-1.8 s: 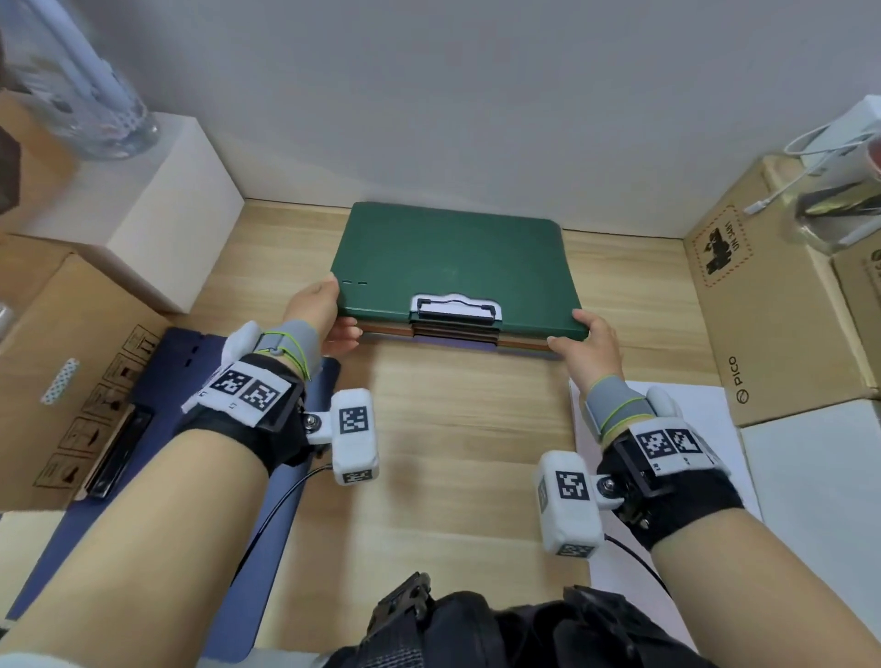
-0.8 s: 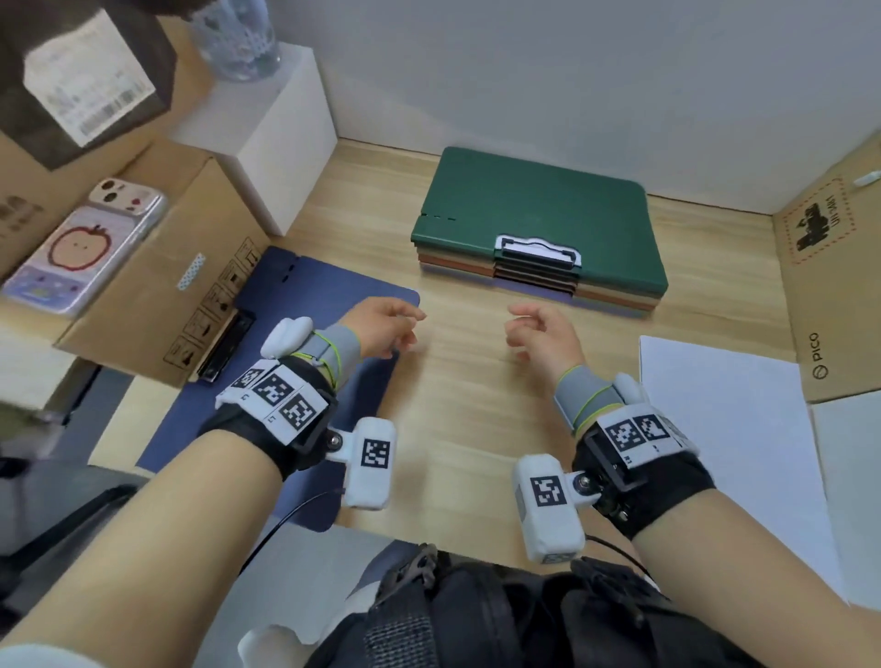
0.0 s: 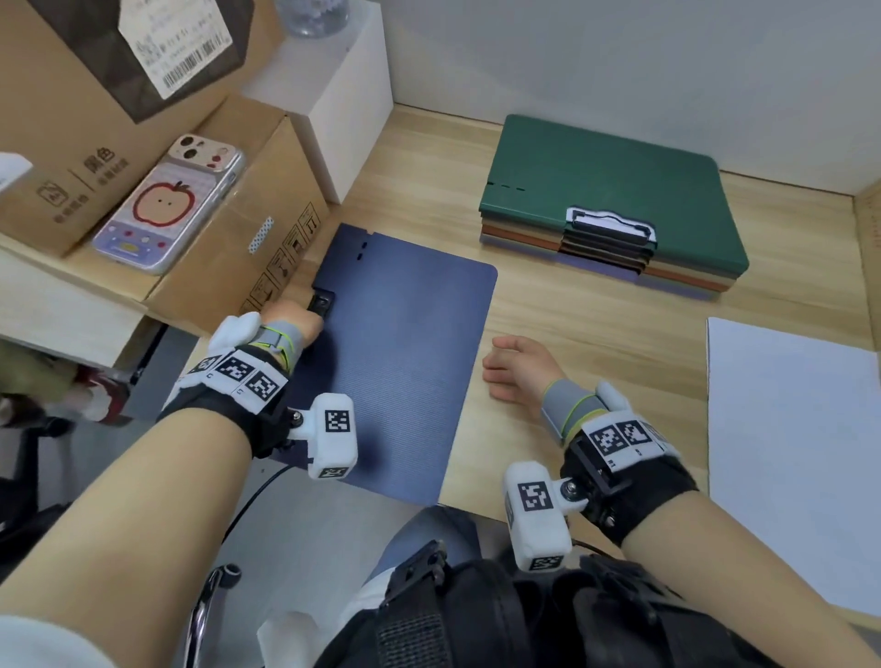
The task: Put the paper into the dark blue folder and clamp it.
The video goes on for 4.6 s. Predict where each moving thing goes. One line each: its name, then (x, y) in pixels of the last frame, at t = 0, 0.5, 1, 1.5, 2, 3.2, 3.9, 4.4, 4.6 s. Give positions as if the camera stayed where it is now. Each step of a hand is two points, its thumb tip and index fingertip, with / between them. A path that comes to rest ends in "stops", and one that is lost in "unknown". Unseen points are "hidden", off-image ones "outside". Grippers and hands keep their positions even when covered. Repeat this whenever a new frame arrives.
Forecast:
dark blue folder: (385, 361) (539, 392) (630, 406) (646, 426) (519, 369) (509, 377) stops
white paper sheets: (801, 448) (801, 448) (801, 448) (801, 448) (801, 448) (801, 448) (781, 453) (786, 444) (768, 389)
left hand: (311, 321)/(298, 325) (452, 355)/(439, 354) (514, 364)/(511, 364) (682, 247)/(667, 234) (440, 236)/(462, 198) (495, 279)/(501, 265) (737, 408)/(744, 408) (744, 418)/(755, 405) (714, 365)/(730, 346)
right hand: (489, 360)/(493, 342) (628, 395)/(630, 396) (728, 333)/(719, 352) (663, 230)/(635, 256) (555, 349)/(553, 315) (584, 341)/(571, 325) (841, 473)/(865, 446) (835, 464)/outside (837, 412)/outside

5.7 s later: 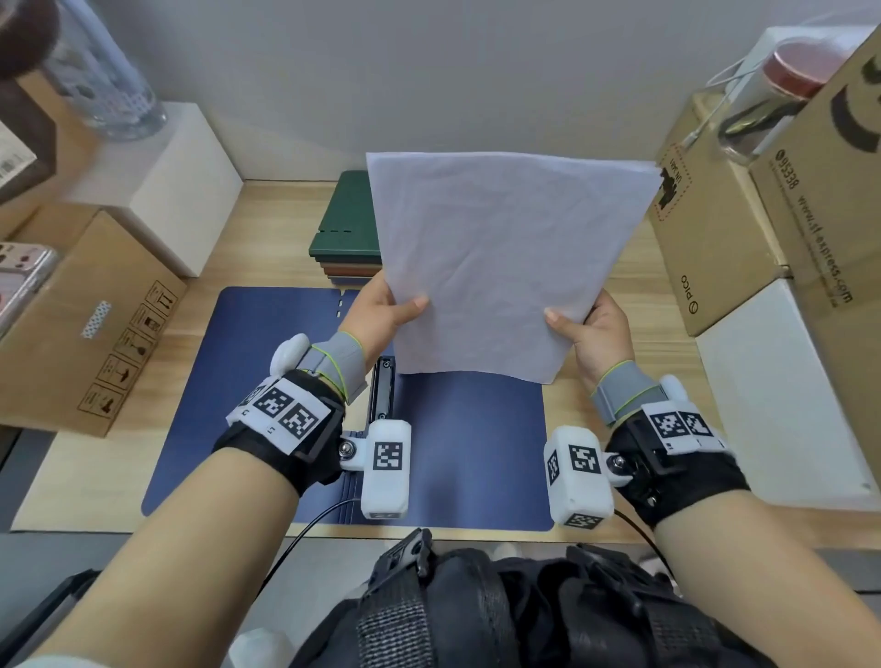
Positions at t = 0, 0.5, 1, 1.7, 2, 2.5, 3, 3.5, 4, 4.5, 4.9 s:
dark blue folder: (365, 406) (365, 406) (356, 397) (354, 397) (351, 394) (352, 397) (351, 397) (354, 398) (352, 397) (281, 399) (292, 391)
white paper sheets: (496, 269) (485, 276) (481, 378) (466, 391) (459, 392) (452, 392) (446, 394) (390, 379) stops
left hand: (423, 302)/(423, 268) (418, 299)/(420, 269) (381, 377)/(378, 370) (386, 377)/(369, 390) (378, 383)/(368, 386) (383, 383)/(368, 390) (380, 375)/(366, 391) (211, 360)/(191, 363) (188, 376)/(185, 385) (168, 325)/(150, 329) (299, 285)/(267, 284)
right hand: (545, 314)/(559, 287) (549, 311)/(549, 282) (536, 391)/(535, 373) (523, 401)/(521, 385) (520, 398)/(520, 382) (512, 397)/(512, 383) (509, 370)/(530, 343) (343, 371)/(350, 355) (320, 389)/(317, 369) (311, 373)/(318, 362) (315, 306)/(318, 321)

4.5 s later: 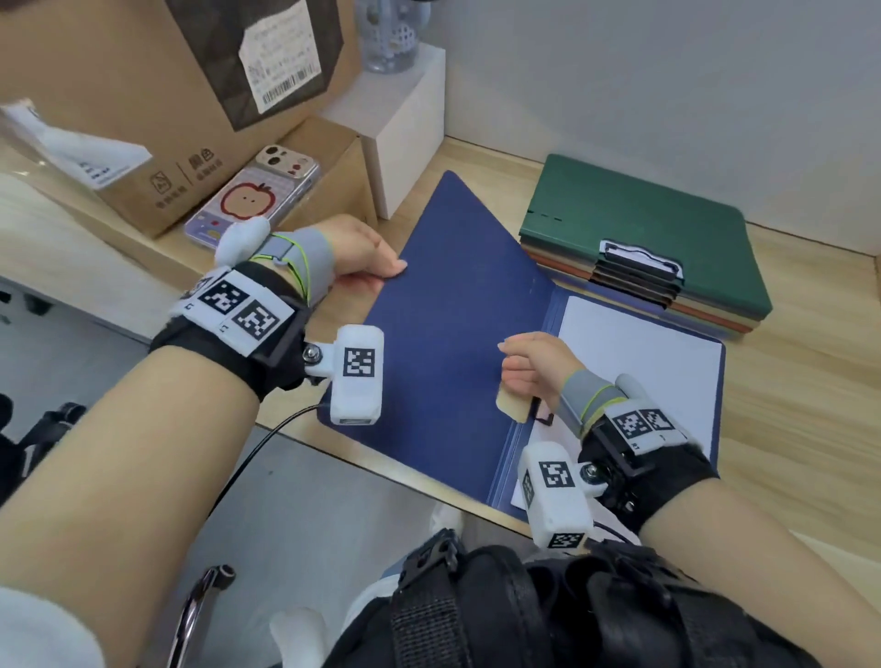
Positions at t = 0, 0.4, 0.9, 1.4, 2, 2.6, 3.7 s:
dark blue folder: (502, 375) (545, 375) (661, 426) (625, 423) (634, 441) (689, 366) (657, 216)
white paper sheets: (636, 386) (636, 386) (636, 386) (636, 386) (631, 411) (716, 375) (696, 231)
left hand: (404, 266)/(397, 266) (590, 273)/(569, 266) (673, 333)/(664, 333) (587, 348)/(553, 316) (632, 293)/(606, 269) (671, 161)/(659, 189) (571, 229)/(552, 217)
right hand: (500, 350)/(515, 343) (559, 292)/(558, 309) (755, 356)/(741, 338) (724, 428)/(706, 415) (723, 436)/(732, 435) (761, 344)/(794, 324) (721, 306)/(755, 281)

